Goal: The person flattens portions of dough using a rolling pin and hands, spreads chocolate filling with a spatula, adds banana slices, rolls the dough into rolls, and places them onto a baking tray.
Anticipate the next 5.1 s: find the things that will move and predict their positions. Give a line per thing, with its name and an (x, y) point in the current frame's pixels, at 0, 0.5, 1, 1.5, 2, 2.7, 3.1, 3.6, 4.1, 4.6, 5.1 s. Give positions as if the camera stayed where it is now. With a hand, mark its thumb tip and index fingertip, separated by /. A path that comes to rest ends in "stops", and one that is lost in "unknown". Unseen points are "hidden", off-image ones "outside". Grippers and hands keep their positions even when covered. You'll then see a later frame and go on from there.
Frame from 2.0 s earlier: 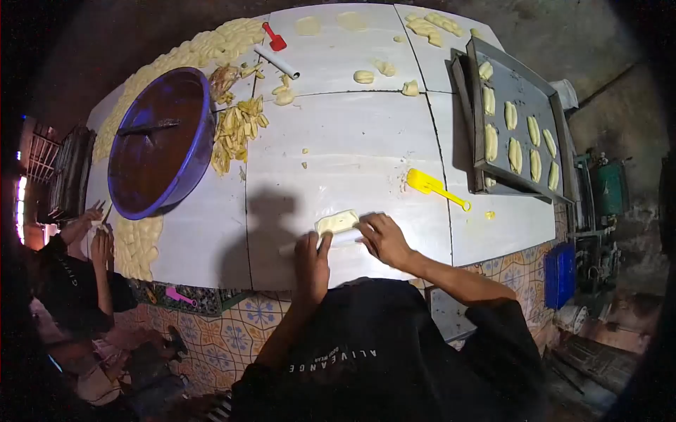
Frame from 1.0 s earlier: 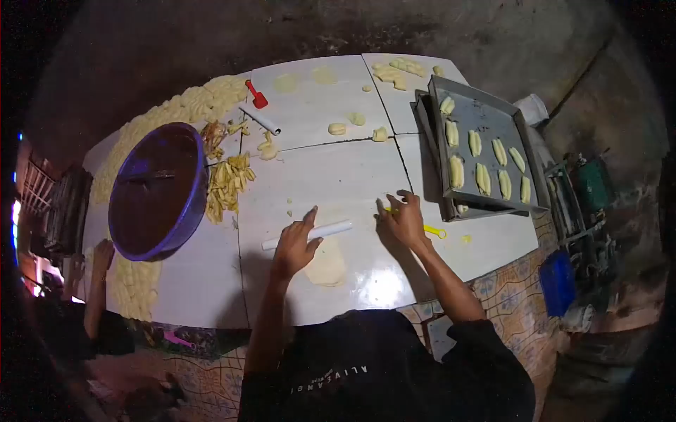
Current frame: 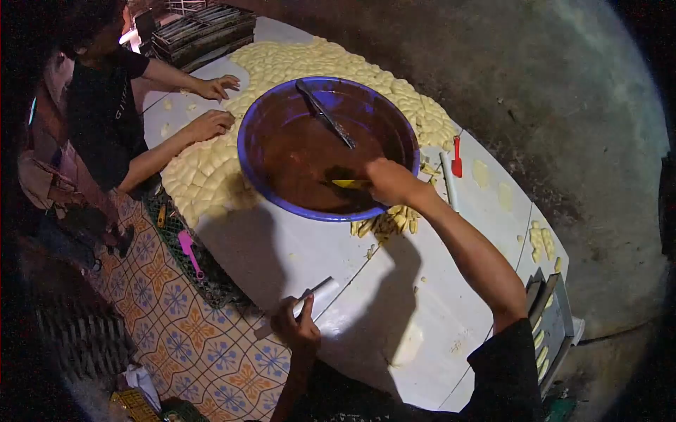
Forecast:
yellow spatula: (364, 185) (376, 192) (411, 362) (415, 373) (469, 360) stops
dough portion: (402, 343) (402, 343) (402, 343) (402, 343) (402, 343) (402, 343) (402, 343) (401, 344) (405, 336) (406, 333) (418, 322)
banana slice: hidden hidden hidden hidden hidden (384, 245) (413, 332) (405, 348) hidden hidden hidden
left hand: (305, 316)/(308, 296) (306, 311)/(306, 296) (308, 307)/(306, 290) (305, 308)/(304, 292) (311, 308)/(304, 291) (308, 307)/(306, 292) (314, 308)/(313, 291) (387, 353)/(399, 348) (397, 345)/(401, 344) (393, 343)/(396, 335) (425, 295)/(423, 270)
right hand: (373, 191)/(368, 183) (380, 200)/(361, 201) (415, 374)/(411, 355) (420, 386)/(422, 370) (409, 287)/(409, 275) (389, 250)/(385, 249) (413, 338)/(412, 327) (409, 355)/(406, 347) (415, 352)/(416, 345) (415, 349)/(421, 342) (450, 306)/(451, 294)

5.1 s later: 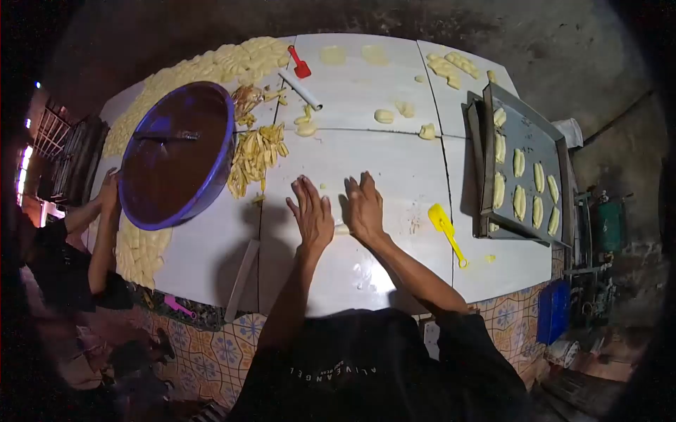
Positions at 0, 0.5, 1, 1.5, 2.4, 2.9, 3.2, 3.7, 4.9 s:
white rolling pin: (242, 280) (242, 280) (242, 280) (242, 280) (242, 280) (242, 280) (252, 279) (331, 265) (277, 239)
dough portion: (341, 229) (345, 265) (346, 296) stops
dough portion: (427, 132) (427, 132) (427, 131) (349, 247) (346, 249) (349, 250) (347, 247) stops
left hand: (326, 201)/(307, 181) (332, 267)/(337, 245) (305, 266)/(309, 253) (341, 241)/(353, 235) (330, 248)/(322, 229) (349, 271)/(333, 239) (265, 290)/(255, 275) (334, 273)/(340, 260) (287, 248)/(287, 221)
right hand: (351, 195)/(353, 181) (361, 269)/(348, 258) (426, 133)/(429, 128) (363, 260)/(360, 251) (362, 253)/(365, 233) (362, 264)/(359, 244) (366, 264)/(364, 244) (370, 272)/(368, 257) (438, 226)/(446, 222)

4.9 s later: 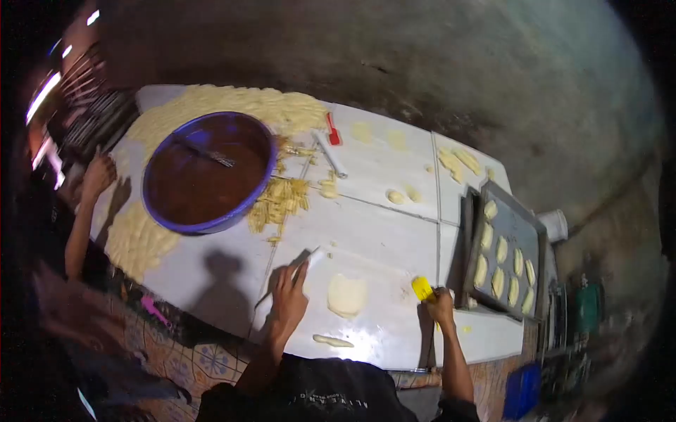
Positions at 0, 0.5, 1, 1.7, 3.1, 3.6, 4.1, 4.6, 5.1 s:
white rolling pin: (290, 276) (240, 314) stops
yellow spatula: (429, 298) (259, 197) (244, 200) (353, 292) (422, 294) stops
banana slice: (274, 239) (274, 239) (274, 239) (274, 239) (271, 238) (372, 261) hidden hidden hidden
left hand: (296, 287)/(305, 263) (252, 312)/(248, 292) (253, 312)/(246, 298) (249, 308)/(245, 294) stops
right hand: (425, 295)/(432, 293) (267, 207)/(266, 197) (246, 203)/(246, 200) (363, 304)/(342, 294) (272, 242)/(267, 234) (371, 261)/(367, 251) (334, 266)/(327, 260) (341, 270)/(335, 261) (332, 257)/(325, 248)

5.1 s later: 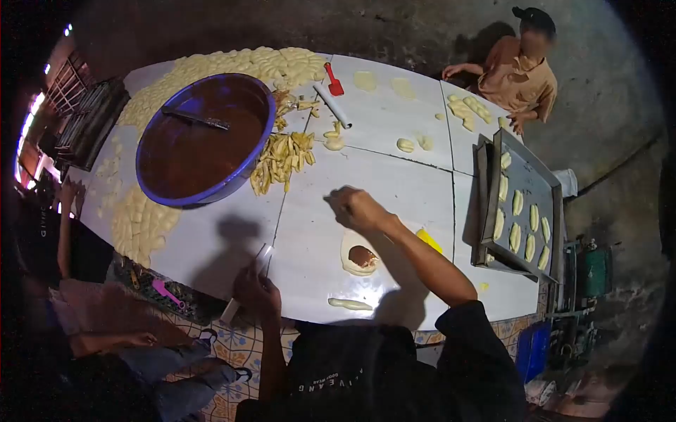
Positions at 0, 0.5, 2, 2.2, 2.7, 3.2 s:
white rolling pin: (247, 283) (252, 269) stops
dough portion: (359, 254) (359, 254) (360, 249) (362, 248) (360, 235) (364, 231)
left hand: (260, 277)/(252, 261) (281, 258)/(276, 242) (353, 265)/(363, 249) (349, 257)/(354, 244) (346, 195)/(335, 174) (352, 237)/(352, 214)
right hand: (342, 213)/(335, 203) (359, 245)/(350, 233) (369, 264)/(366, 250) (373, 256)/(373, 248) (382, 207)/(389, 194) (380, 236)/(381, 221)

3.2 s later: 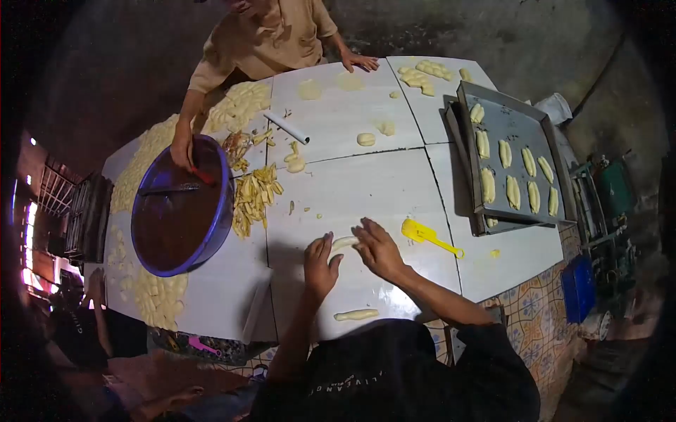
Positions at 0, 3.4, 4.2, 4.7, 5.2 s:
dough portion: (344, 243) (498, 115) stops
left hand: (336, 251)/(328, 230) (324, 271)/(316, 259) (308, 303)/(305, 292) (298, 312)/(294, 305) (294, 316)/(292, 309)
right hand: (361, 243)/(357, 227) (510, 120)/(516, 108) (457, 281)/(462, 272) (342, 324)/(332, 300) (329, 337)/(319, 324)

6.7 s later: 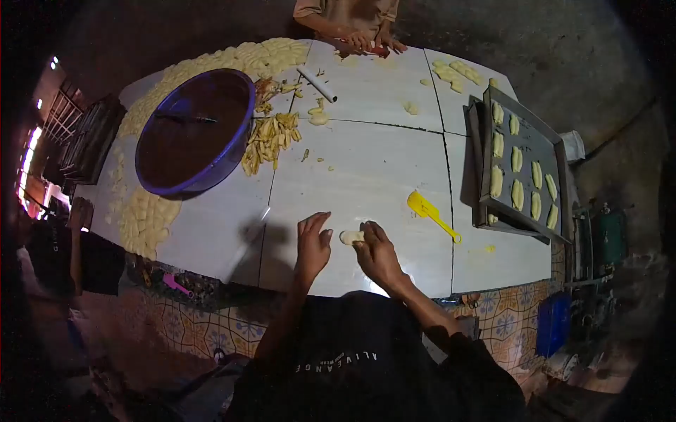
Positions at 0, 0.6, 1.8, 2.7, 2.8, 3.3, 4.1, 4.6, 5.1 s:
white rolling pin: (246, 247) (246, 247) (354, 212) (252, 260) (251, 258) (247, 256) (258, 255) (248, 260) (251, 258)
yellow spatula: (431, 212) (431, 212) (431, 212) (301, 165) (255, 144) (239, 146) (372, 237) (393, 250) hidden
left hand: (327, 232)/(326, 215) (316, 250)/(297, 224) (340, 177)/(327, 154) (258, 266)/(245, 244) (259, 263)/(244, 242) (253, 254)/(242, 242) (256, 261)/(246, 244) stops
right hand: (362, 242)/(366, 225) (368, 252)/(367, 231) (377, 198)/(378, 186) (296, 162)/(300, 162) (247, 146)/(253, 145) (227, 156)/(222, 155) (377, 249)/(357, 236) (395, 259)/(393, 245) (308, 159)/(301, 152)

